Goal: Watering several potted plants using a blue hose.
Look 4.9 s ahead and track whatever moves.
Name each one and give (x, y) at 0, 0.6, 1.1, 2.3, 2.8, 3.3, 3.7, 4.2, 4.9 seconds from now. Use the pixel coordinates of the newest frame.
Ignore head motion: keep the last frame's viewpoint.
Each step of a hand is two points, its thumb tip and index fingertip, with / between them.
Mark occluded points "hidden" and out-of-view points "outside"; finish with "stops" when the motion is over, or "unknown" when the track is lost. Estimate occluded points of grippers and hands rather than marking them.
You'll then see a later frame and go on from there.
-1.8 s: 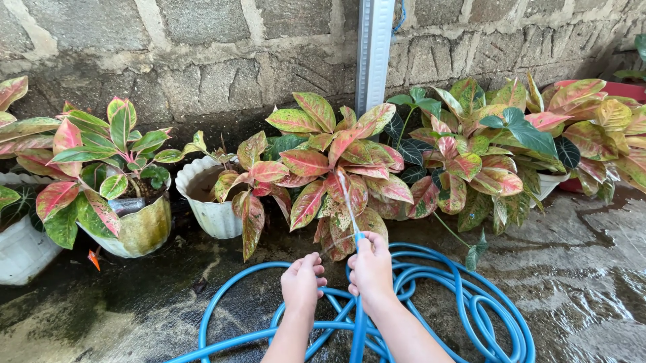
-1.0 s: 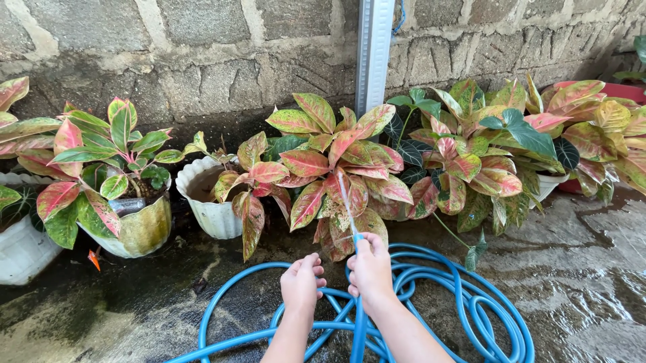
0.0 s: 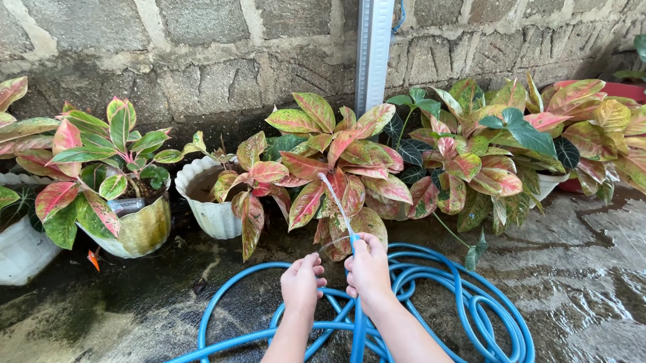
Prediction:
blue garden hose: (360, 328) (360, 328) (360, 328) (361, 329) (361, 329) (361, 332) (360, 330) (361, 336) (364, 341)
left hand: (315, 255)/(321, 262) (314, 255)/(320, 263) (315, 256)/(320, 263) (316, 256)/(321, 263) (317, 256)/(322, 263) (318, 256)/(323, 262) (319, 255)/(324, 263) (323, 253)/(328, 260) (331, 250)/(337, 257)

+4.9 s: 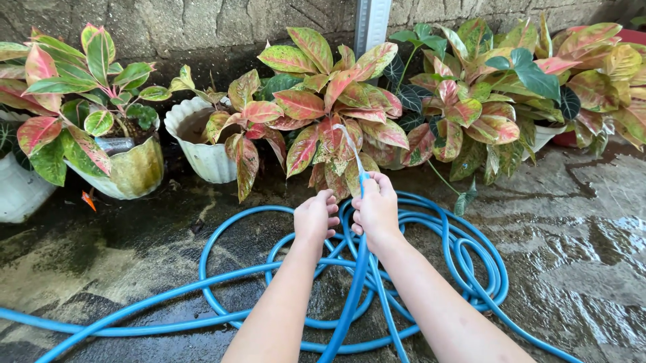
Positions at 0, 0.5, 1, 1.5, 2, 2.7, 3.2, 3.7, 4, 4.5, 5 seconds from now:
blue garden hose: (358, 277) (353, 273) (359, 274) (362, 275) (365, 269) (368, 265) (366, 262) (370, 256) (368, 253) (367, 250) (366, 248)
left hand: (329, 192)/(335, 200) (332, 193)/(336, 201) (326, 190)/(334, 200) (314, 187)/(334, 202) (310, 187)/(330, 200) (326, 188)/(339, 201) (356, 188)/(366, 213) (361, 189)/(371, 220) (361, 186)/(376, 217) (358, 191)/(374, 214) (365, 197)/(377, 234)

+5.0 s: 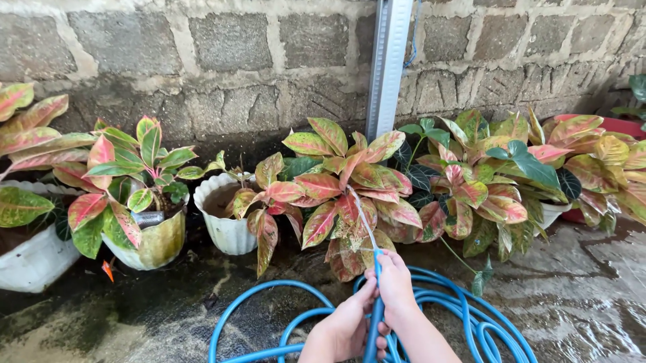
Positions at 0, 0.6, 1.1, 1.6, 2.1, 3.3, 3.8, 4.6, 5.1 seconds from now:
blue garden hose: (374, 328) (364, 321) (366, 327) (369, 337) (366, 345) stops
left hand: (372, 276)/(385, 314) (364, 273)/(376, 310) (363, 272)/(376, 314) (363, 267)/(381, 321) (331, 265)/(357, 303) (319, 262)/(336, 273) stops
right hand: (383, 254)/(377, 251) (372, 259)/(366, 251) (370, 262)/(366, 253) (368, 262)/(364, 253) (372, 261)/(367, 254) stops

